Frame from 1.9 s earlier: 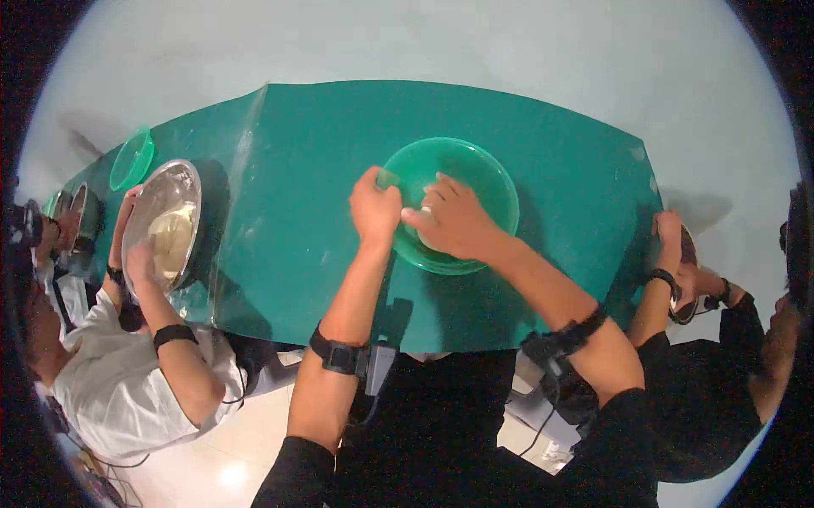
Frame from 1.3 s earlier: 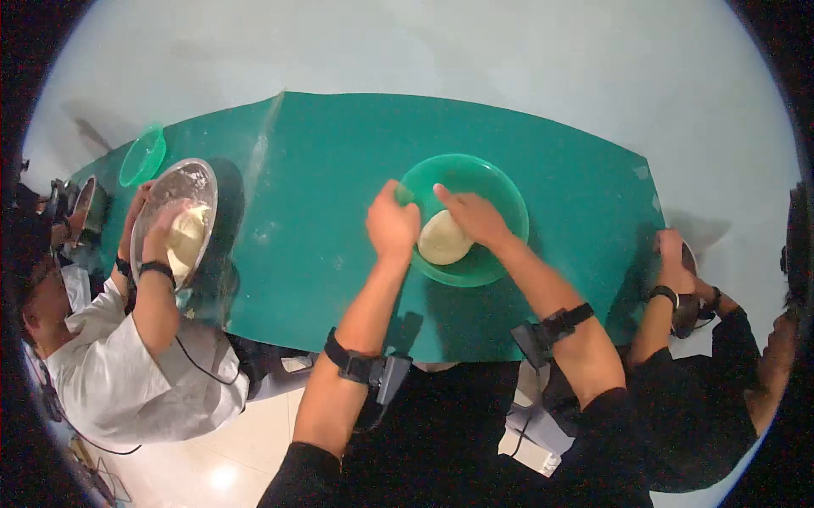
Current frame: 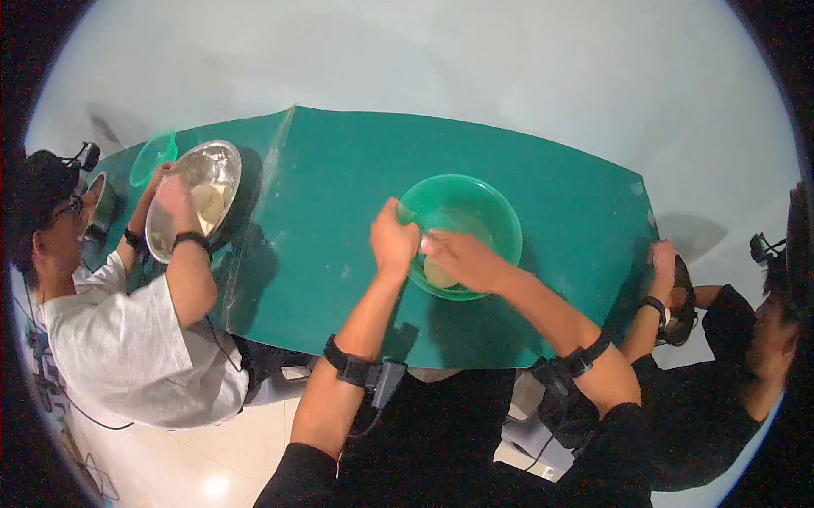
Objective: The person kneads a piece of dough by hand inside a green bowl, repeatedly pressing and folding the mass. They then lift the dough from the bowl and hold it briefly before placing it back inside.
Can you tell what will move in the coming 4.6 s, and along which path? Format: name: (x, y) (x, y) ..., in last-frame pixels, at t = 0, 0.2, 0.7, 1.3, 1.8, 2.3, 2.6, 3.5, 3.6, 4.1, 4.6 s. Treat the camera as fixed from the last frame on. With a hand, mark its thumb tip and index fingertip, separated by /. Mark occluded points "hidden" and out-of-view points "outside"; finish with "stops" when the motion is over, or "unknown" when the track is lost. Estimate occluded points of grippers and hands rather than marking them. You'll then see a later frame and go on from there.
ball of pale dough: (440, 267) (449, 269) (434, 249) (448, 253) (443, 237) (439, 220) (443, 227) (420, 230) (419, 225) (428, 220) (433, 244)
large green plastic bowl: (459, 237) (461, 238) (454, 225) (463, 222) (456, 221) (461, 212) (455, 214) (450, 209) (449, 209) (458, 207) (451, 210)
left hand: (405, 224)/(401, 212) (406, 224)/(402, 211) (404, 204)/(403, 204) (412, 196)/(403, 196) (409, 192)/(405, 192) (412, 171)/(413, 178) (404, 195)/(402, 187) (395, 198)/(398, 183) (394, 204)/(398, 186) (400, 201)/(404, 182) (392, 206)/(398, 188)
right hand: (425, 247)/(425, 248) (426, 243)/(443, 255) (415, 226)/(426, 230) (433, 242)/(429, 237) (411, 242)/(421, 243) (422, 173)/(433, 179) (452, 193)/(459, 203) (410, 186)/(418, 181) (418, 179)/(427, 176) (424, 201)/(425, 195) (408, 213)/(412, 220)

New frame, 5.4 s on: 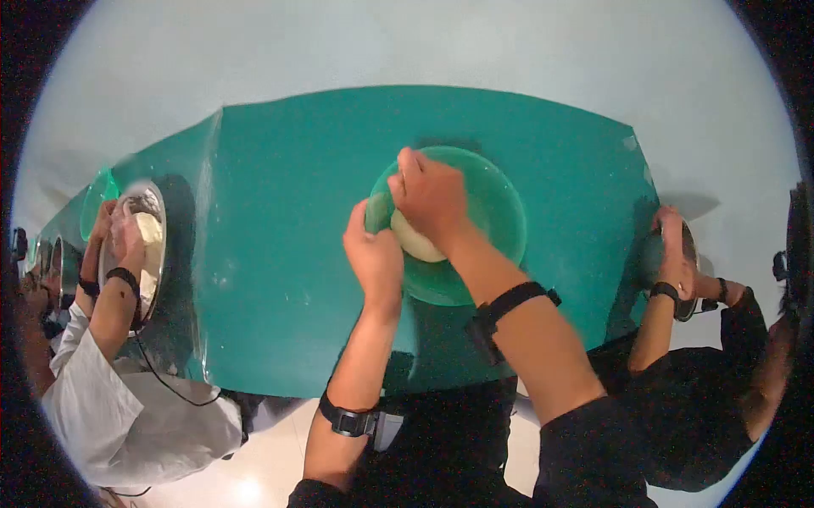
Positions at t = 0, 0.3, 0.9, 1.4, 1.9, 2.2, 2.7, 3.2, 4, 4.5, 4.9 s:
ball of pale dough: (418, 235) (436, 262) (427, 293) (440, 281) (427, 280) (412, 283) (385, 274) (400, 262) (417, 273) (414, 237) (424, 237)
large green plastic bowl: (446, 226) (457, 252) (439, 270) (445, 247) (445, 245) (434, 232) (422, 227) (430, 228) (436, 227) (444, 225) (440, 221)
left hand: (380, 230)/(383, 197) (389, 263)/(390, 230) (382, 236)/(395, 211) (371, 245)/(376, 217) (367, 238)/(372, 211) (357, 232)/(362, 202) (348, 195)/(354, 187) (355, 224)/(348, 191) (363, 218)/(367, 186) (370, 221)/(377, 189) (362, 223)/(366, 189)
right hand: (395, 176)/(405, 167) (428, 194)/(422, 216) (442, 287)/(441, 260) (431, 237)/(434, 251) (412, 245)/(415, 246) (376, 260)/(388, 265) (359, 238)/(361, 214) (374, 227)/(390, 224) (376, 250)/(383, 232) (406, 164)/(419, 181) (439, 210)/(463, 216)

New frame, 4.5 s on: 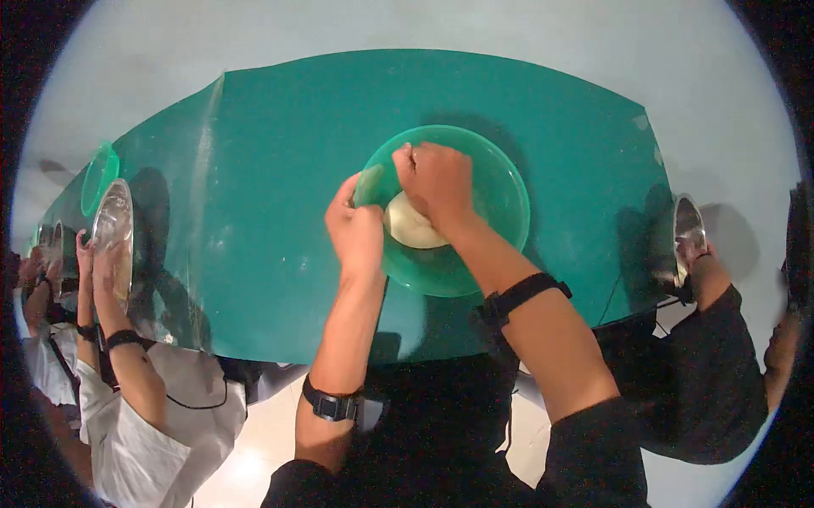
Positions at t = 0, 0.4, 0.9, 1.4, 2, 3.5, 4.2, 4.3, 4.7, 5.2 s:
ball of pale dough: (415, 221) (424, 221) (414, 255) (392, 270) (387, 220) (378, 258) (390, 247) (387, 254) (402, 267) (380, 249)
large green plastic bowl: (444, 211) (440, 208) (443, 233) (424, 230) (424, 209) (391, 241) (401, 242) (403, 244) (405, 240) (398, 229)
left hand: (372, 209)/(377, 177) (365, 211)/(366, 178) (370, 246)/(368, 212) (356, 235)/(353, 211) (352, 218)/(348, 188) (320, 246)/(320, 219) (327, 247)/(326, 225) (329, 249)/(329, 226) (328, 246)/(329, 225) (327, 217)/(323, 217)
right hand: (405, 150)/(419, 166) (439, 195)/(461, 200) (395, 216)/(415, 230) (368, 203)/(378, 193) (381, 163)/(390, 153) (341, 214)/(355, 202) (396, 234)/(374, 212) (401, 247)/(376, 219) (374, 250)/(385, 230) (346, 201)/(360, 205)

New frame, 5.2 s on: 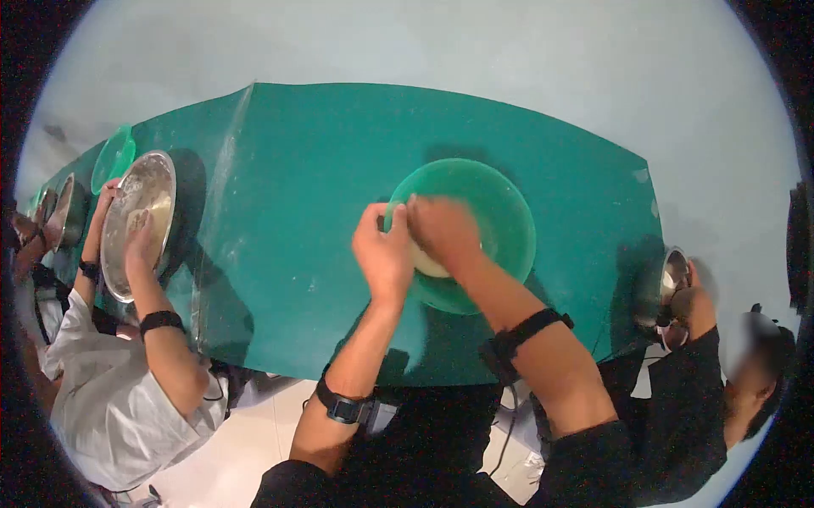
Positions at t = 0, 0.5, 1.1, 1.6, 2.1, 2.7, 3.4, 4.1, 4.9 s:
ball of pale dough: (431, 257) (444, 277) (446, 267) (457, 263) (464, 272) (449, 291) (450, 277) (441, 279) (452, 286)
large green plastic bowl: (460, 236) (470, 245) (470, 243) (470, 252) (463, 268) (463, 266) (465, 264) (465, 262) (464, 257)
left hand: (401, 215)/(397, 214) (405, 220)/(401, 215) (417, 204)/(411, 217) (421, 199)/(409, 211) (431, 207)/(414, 210) (433, 209)/(415, 210) (431, 206)/(416, 208) (428, 205)/(414, 213) (421, 208)/(407, 208)
right hand: (412, 209)/(420, 216) (441, 270)/(441, 269) (421, 239)/(423, 220) (438, 223)/(443, 228) (458, 267)/(452, 246) (433, 291)/(437, 268) (430, 239)/(443, 225) (421, 268)/(430, 260) (450, 292)/(462, 277)

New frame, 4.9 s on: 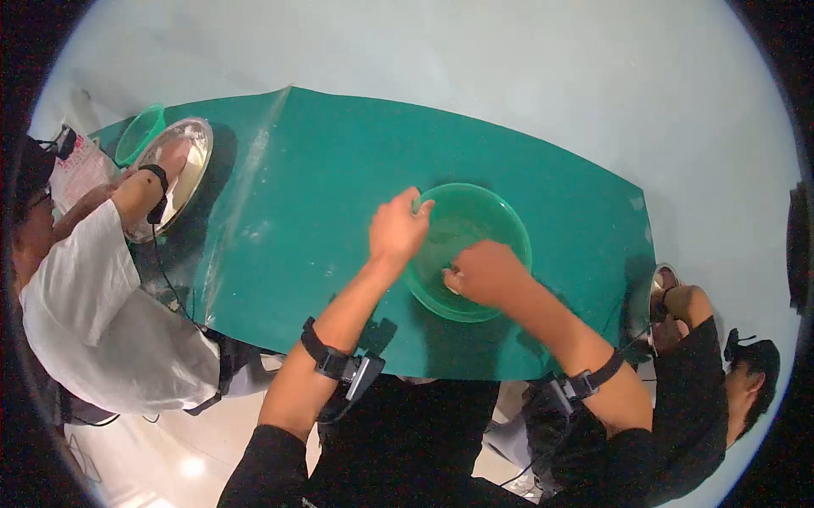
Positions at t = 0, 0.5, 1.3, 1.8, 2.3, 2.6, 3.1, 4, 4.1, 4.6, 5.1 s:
ball of pale dough: (454, 279) (488, 243) (472, 276) (476, 239) (483, 255) (460, 257) (461, 278) (449, 257) (450, 255) (445, 255) (441, 255)
right hand: (451, 285)/(464, 273) (428, 256)/(447, 250) (463, 277)/(467, 265) (438, 235)/(456, 240) (490, 202)/(478, 220) (433, 240)/(457, 233) (447, 274)/(448, 253) (423, 229)/(436, 228) (426, 228)/(438, 212) (418, 273)/(429, 268) (416, 229)/(424, 223)

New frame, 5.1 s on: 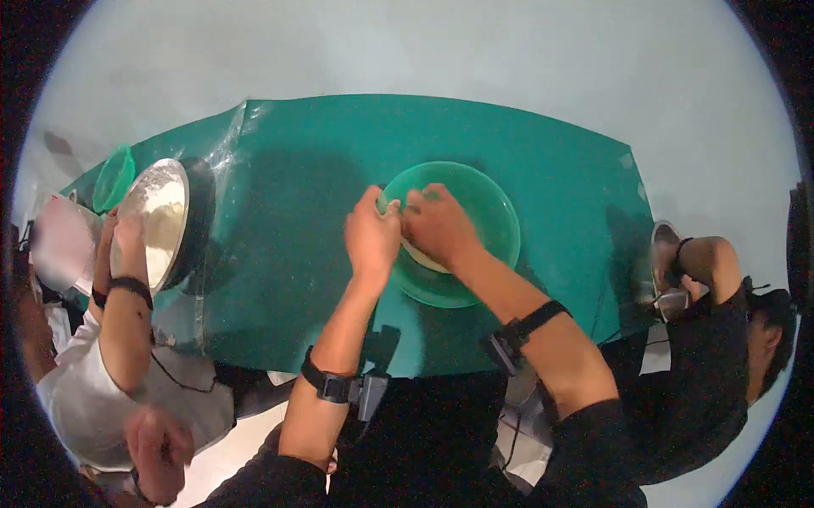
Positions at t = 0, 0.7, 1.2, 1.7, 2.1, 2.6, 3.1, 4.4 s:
ball of pale dough: (426, 251) (440, 276) (460, 248) (487, 246) stops
large green plastic bowl: (449, 234) (455, 238) (454, 241) (449, 235) (454, 241) (464, 245) (478, 255) (456, 240)
left hand: (396, 205)/(385, 205) (407, 216)/(402, 201) (437, 233)/(433, 206) (397, 217)/(382, 201) (398, 212)/(388, 197) (435, 177)/(432, 167) (438, 130)/(486, 169) (404, 212)/(384, 201)
right hand: (401, 224)/(408, 215) (435, 287)/(430, 261) (464, 214)/(465, 206) (494, 195)/(497, 192) (521, 197)/(518, 194) (491, 218)/(492, 207) (460, 228)/(460, 218) (475, 217)/(470, 208)

